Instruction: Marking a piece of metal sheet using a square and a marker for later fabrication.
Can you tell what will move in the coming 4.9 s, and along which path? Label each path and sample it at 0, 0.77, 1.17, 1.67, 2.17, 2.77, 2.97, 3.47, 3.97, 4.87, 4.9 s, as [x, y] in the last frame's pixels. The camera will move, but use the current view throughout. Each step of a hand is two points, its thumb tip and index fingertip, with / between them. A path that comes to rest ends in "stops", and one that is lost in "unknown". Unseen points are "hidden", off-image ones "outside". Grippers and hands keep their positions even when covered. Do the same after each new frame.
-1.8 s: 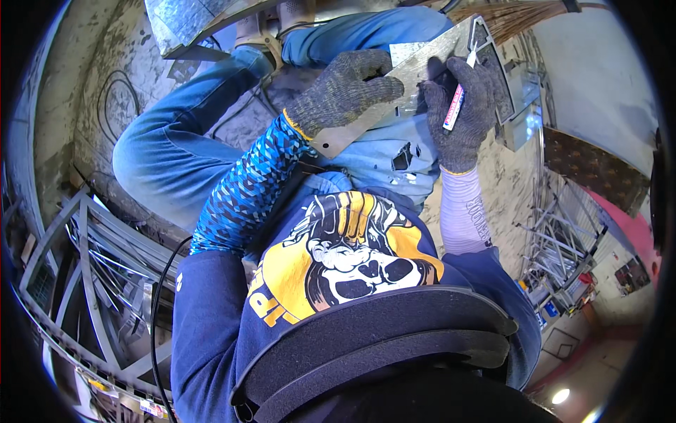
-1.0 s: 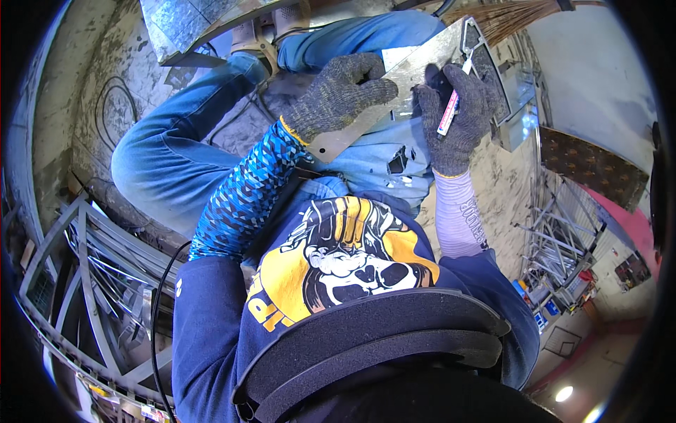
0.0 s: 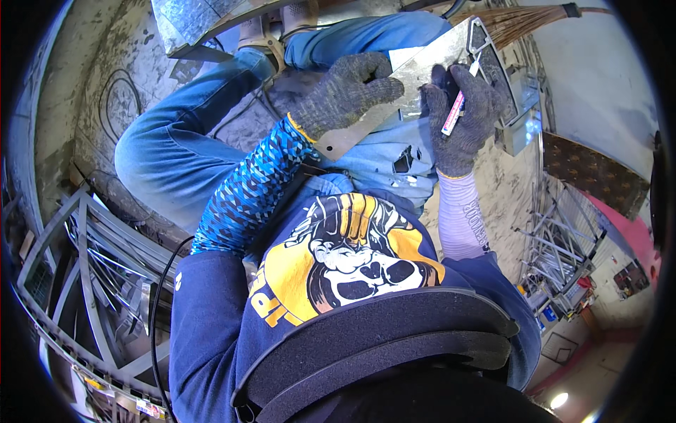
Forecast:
left hand: [403, 91]/[382, 88] [403, 89]/[384, 88] [409, 85]/[386, 85] [407, 83]/[387, 81] [402, 89]/[391, 84] [403, 91]/[392, 88] [394, 95]/[404, 84] [397, 92]/[402, 83] [403, 88]/[393, 85] [393, 85]/[381, 80] [393, 85]/[380, 80]
right hand: [426, 87]/[455, 69] [429, 84]/[456, 71] [435, 81]/[460, 67] [435, 78]/[458, 66] [437, 78]/[461, 63] [437, 79]/[459, 62] [435, 78]/[459, 63] [436, 78]/[459, 63] [438, 78]/[460, 64] [431, 77]/[456, 62] [431, 77]/[456, 61]

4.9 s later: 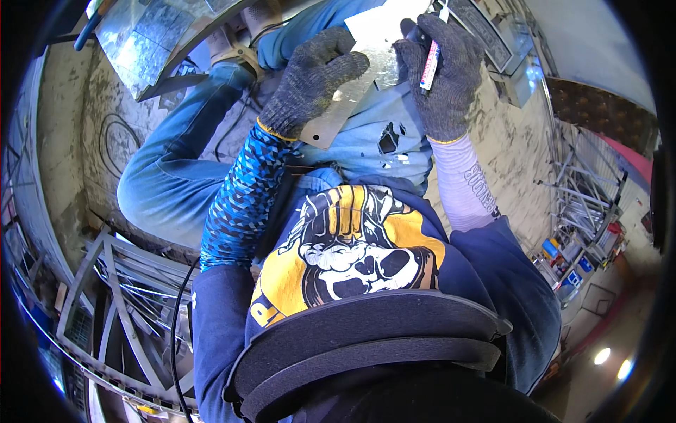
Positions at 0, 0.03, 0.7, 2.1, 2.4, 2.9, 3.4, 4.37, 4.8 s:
white and pink marker: [434, 52] [435, 52] [432, 51] [432, 32] [433, 32] [432, 31] [433, 30] stops
right hand: [399, 46]/[419, 23] [399, 46]/[419, 22] [405, 44]/[423, 22] [422, 30]/[434, 1] [423, 31]/[433, 3] [420, 34]/[432, 2] [424, 30]/outside [426, 25]/outside [425, 17]/outside

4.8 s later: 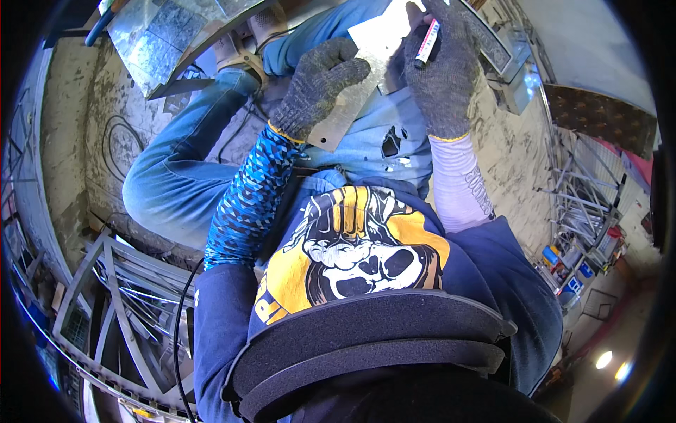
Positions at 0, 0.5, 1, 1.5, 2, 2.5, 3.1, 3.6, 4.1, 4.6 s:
white and pink marker: [433, 33] [418, 23] [419, 22] [422, 29] [492, 38] [390, 1] outside outside outside outside
left hand: [363, 68]/[352, 67] [365, 69]/[352, 67] [365, 68]/[354, 67] [367, 68]/[361, 67] [370, 71]/[362, 65] [365, 69]/[366, 65] [370, 67]/[362, 65] [371, 68]/[362, 64] [370, 67]/[361, 66] [370, 71]/[366, 62]
right hand: [425, 25]/[433, 5] [427, 37]/outside [427, 38]/outside [414, 32]/[432, 10] [469, 25]/[471, 9] [374, 22]/[375, 19] [378, 6]/[391, 16] outside outside/[372, 3] [357, 19]/[368, 29]

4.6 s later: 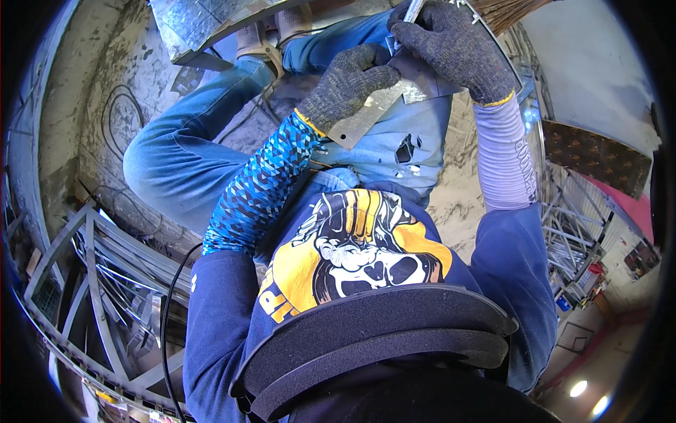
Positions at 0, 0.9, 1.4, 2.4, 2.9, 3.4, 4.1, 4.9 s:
steel try square: [409, 55] [440, 75] [434, 106] [425, 108] [409, 93] [419, 102] [410, 68] [413, 63]
white and pink marker: [412, 14] [530, 64] [516, 110] [513, 108] [501, 93] [508, 97] [500, 50] [500, 46]
small square galvanized metal sheet: [426, 63] [420, 58] [427, 75] [414, 85] [421, 90] [406, 77] [431, 69] [430, 68]
left hand: [395, 81]/[391, 73] [370, 60]/[376, 68] [385, 87]/[388, 79] [407, 57]/[399, 35] [385, 70]/[384, 60] [398, 41]/[394, 31] [400, 82]/[390, 81] [400, 81]/[388, 77]
right hand: [399, 30]/[405, 42] [515, 55]/[512, 47] [499, 103]/[499, 95] [496, 99]/[494, 92] [485, 87]/[484, 79] [492, 89]/[489, 82] [485, 45]/[480, 38] [486, 42]/[484, 34]

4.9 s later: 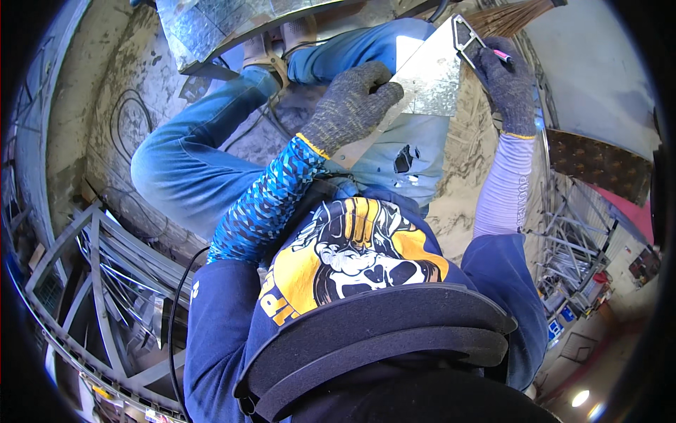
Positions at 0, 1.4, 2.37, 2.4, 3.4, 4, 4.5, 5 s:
white and pink marker: [499, 54] [449, 91] [448, 85] [448, 85] [448, 85] [463, 82] [418, 23] [411, 24]
right hand: [484, 51]/[483, 43] [426, 81]/[440, 59] [430, 79]/[438, 53] [431, 79]/[438, 52] [426, 77]/[438, 54] [443, 73]/[449, 51] [404, 33]/[416, 43] [396, 34]/[412, 41]

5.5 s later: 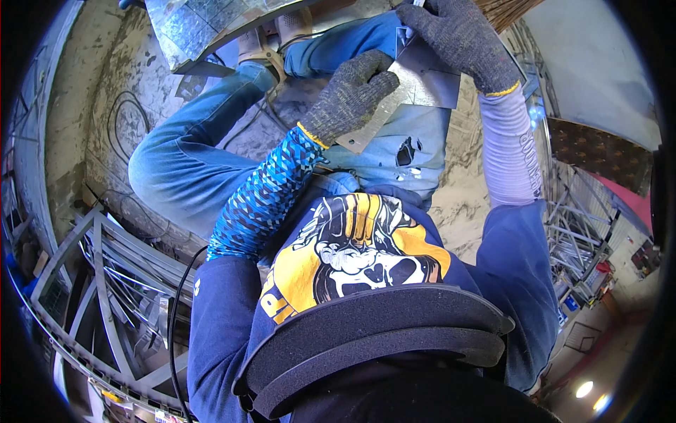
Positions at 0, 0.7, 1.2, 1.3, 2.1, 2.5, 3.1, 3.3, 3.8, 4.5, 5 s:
steel try square: [409, 60] [410, 60] [423, 74] [435, 85] [403, 106] [383, 91] [382, 100] [381, 100] [382, 99] [389, 99] [394, 98]
white and pink marker: [416, 6] [430, 0] [520, 55] [530, 76] [501, 101] [484, 89] [482, 92] [482, 91] [484, 91] [487, 85] [489, 87]
small square galvanized metal sheet: [428, 70] [429, 70] [430, 69] [419, 66] [388, 19] [261, 1] hidden hidden hidden hidden hidden
left hand: [395, 82]/[389, 74] [395, 82]/[391, 69] [387, 85]/[393, 76] [369, 75]/[375, 75] outside outside [308, 9]/outside [305, 7]/outside [308, 3]/outside [208, 38]/outside [224, 33]/outside
right hand: [406, 14]/[420, 22] outside/[444, 4] [501, 56]/[502, 52] [517, 71]/[511, 69] [485, 95]/[477, 99] [466, 82]/[462, 75] [464, 85]/[460, 77] [466, 83]/[459, 77] [466, 84]/[460, 77] [471, 80]/[464, 71] [473, 82]/[467, 72]

